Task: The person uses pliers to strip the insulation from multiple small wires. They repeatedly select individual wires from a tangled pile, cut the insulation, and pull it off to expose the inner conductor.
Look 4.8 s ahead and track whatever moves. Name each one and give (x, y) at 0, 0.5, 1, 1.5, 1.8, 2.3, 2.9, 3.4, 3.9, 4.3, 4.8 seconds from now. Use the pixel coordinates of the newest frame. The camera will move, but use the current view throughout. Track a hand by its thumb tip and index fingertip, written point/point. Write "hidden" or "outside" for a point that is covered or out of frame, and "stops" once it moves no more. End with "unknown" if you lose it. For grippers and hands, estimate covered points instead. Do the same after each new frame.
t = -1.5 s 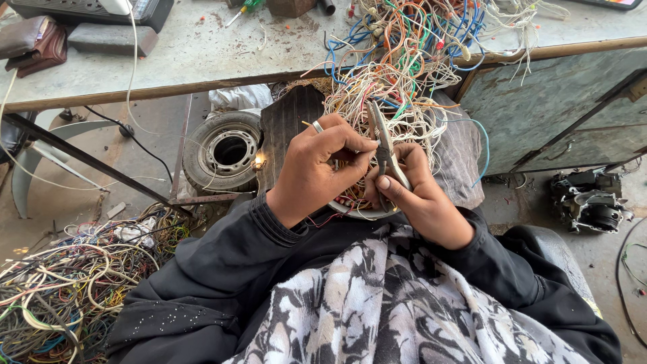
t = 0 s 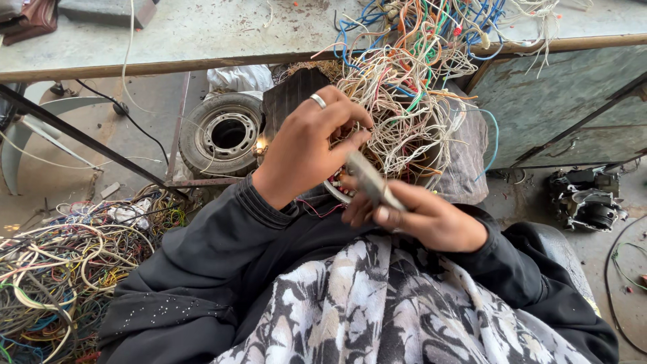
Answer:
metal needle-nose pliers: (372, 182) (383, 251) (395, 208) (420, 137) (423, 122) (407, 128) (405, 135) (410, 134) (403, 131) (410, 131) (416, 127)
short blue wire: hidden hidden (397, 91) (401, 94) (408, 98) (386, 74) (379, 69) (381, 67) (387, 75) (397, 87) (399, 108)
left hand: (358, 135)/(363, 123) (461, 136)/(446, 120) (455, 127)/(452, 121) (418, 104)/(419, 82) (401, 104)/(406, 91) (391, 79)/(390, 69) (389, 71)/(376, 66) (381, 66)/(374, 59) (385, 75)/(376, 72) (390, 89)/(385, 87) (402, 112)/(396, 103)
right hand: (379, 215)/(346, 185) (392, 273)/(349, 240) (396, 236)/(355, 206) (421, 160)/(382, 139) (424, 141)/(390, 126) (405, 150)/(375, 131) (401, 158)/(386, 119) (403, 177)/(388, 119) (396, 160)/(389, 116) (403, 155)/(399, 115) (407, 153)/(401, 118)

